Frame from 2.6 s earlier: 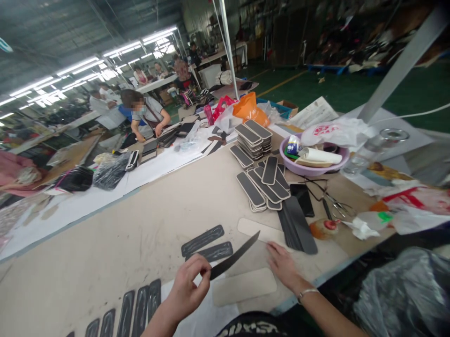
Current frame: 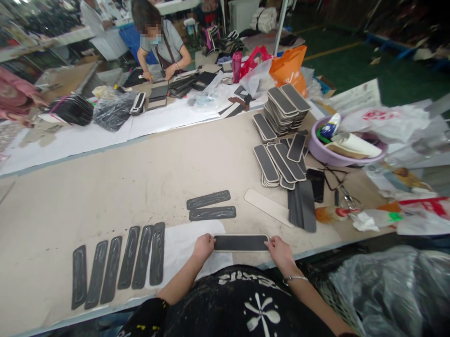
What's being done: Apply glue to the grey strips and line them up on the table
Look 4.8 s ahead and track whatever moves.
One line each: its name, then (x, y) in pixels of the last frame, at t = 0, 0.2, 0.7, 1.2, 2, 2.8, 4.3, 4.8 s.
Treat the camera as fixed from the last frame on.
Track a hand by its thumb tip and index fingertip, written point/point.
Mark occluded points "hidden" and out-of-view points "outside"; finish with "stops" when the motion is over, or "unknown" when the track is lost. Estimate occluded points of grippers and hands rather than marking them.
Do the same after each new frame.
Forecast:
dark grey strip: (240, 242) (241, 243) (241, 242) (241, 242) (238, 242) (240, 240) (251, 214) (287, 165)
beige backing strip: (240, 242) (240, 242) (240, 242) (240, 242) (239, 242) (238, 242) (251, 214) (287, 165)
left hand: (213, 240)/(213, 244) (213, 240)/(212, 243) (213, 240)/(212, 243) (213, 242)/(211, 241) (212, 242)/(211, 241) (249, 269)/(252, 247) unknown
right hand: (267, 242)/(269, 242) (267, 242)/(270, 242) (267, 242)/(269, 242) (268, 241)/(271, 242) (246, 254)/(242, 236) (258, 251)/(256, 233) (272, 220)/(272, 227) (308, 237)/(302, 232)

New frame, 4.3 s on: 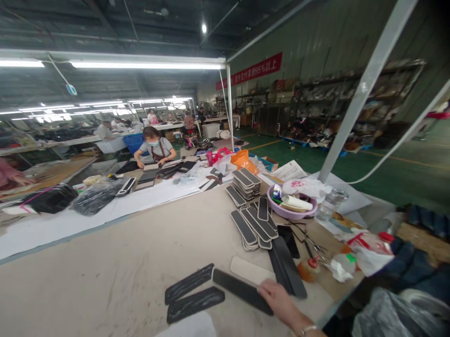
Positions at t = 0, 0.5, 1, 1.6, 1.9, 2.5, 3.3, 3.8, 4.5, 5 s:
dark grey strip: (241, 289) (260, 225) stops
beige backing strip: (241, 289) (260, 225) stops
dark grey strip: (189, 284) (189, 284) (189, 284) (189, 284) (189, 284) (189, 284) (192, 275) (215, 315) outside outside
beige backing strip: (253, 272) (253, 272) (253, 272) (251, 274) (252, 272) outside outside stops
right hand: (259, 287)/(262, 298) (299, 302)/(293, 298) outside (266, 293)/(262, 276) (259, 281)/(258, 268) outside/(217, 336) (251, 334)/(246, 325) (248, 301)/(245, 292) (246, 315)/(245, 314) (257, 336)/(259, 333)

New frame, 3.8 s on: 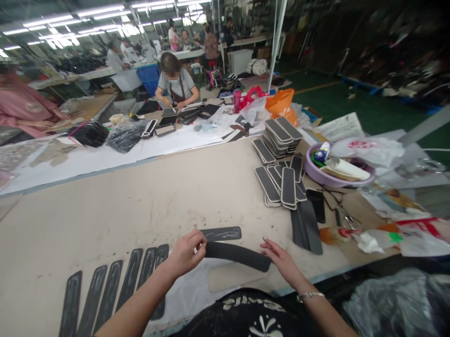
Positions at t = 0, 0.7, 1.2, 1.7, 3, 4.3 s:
dark grey strip: (238, 254) (239, 268) (238, 276) stops
left hand: (202, 244)/(204, 249) (217, 269)/(217, 278) (207, 273)/(208, 281) (207, 275)/(210, 281) (209, 278)/(209, 281) (210, 278)/(208, 281)
right hand: (268, 249)/(263, 240) (262, 256)/(259, 254) (268, 270)/(270, 268) (264, 265)/(267, 266) stops

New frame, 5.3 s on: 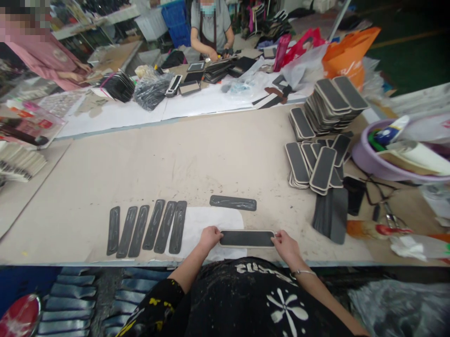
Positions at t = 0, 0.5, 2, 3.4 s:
dark grey strip: (247, 238) (246, 237) (247, 236) (269, 197)
beige backing strip: (247, 238) (248, 237) (249, 237) (274, 197)
left hand: (220, 235)/(219, 237) (221, 235)/(219, 237) (236, 253)/(238, 236) (277, 206)/(267, 211)
right hand: (274, 238)/(276, 238) (237, 251)/(232, 234) (266, 252)/(265, 232) (332, 287)/(322, 277)

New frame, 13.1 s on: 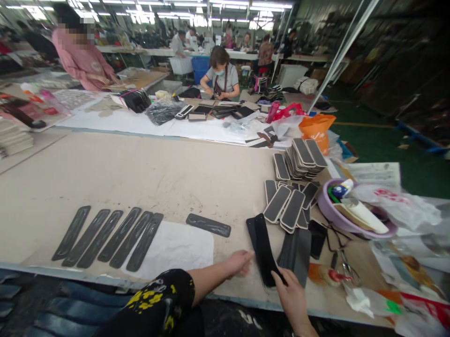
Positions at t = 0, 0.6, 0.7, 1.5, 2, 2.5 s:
left hand: (254, 250)/(252, 257) (194, 253)/(193, 251) (187, 255)/(186, 253) (183, 222)/(185, 224) (186, 221)/(187, 224) (184, 217)/(184, 219)
right hand: (275, 276)/(276, 268) (241, 279)/(226, 274) (240, 275)/(225, 269) (245, 283)/(240, 277) stops

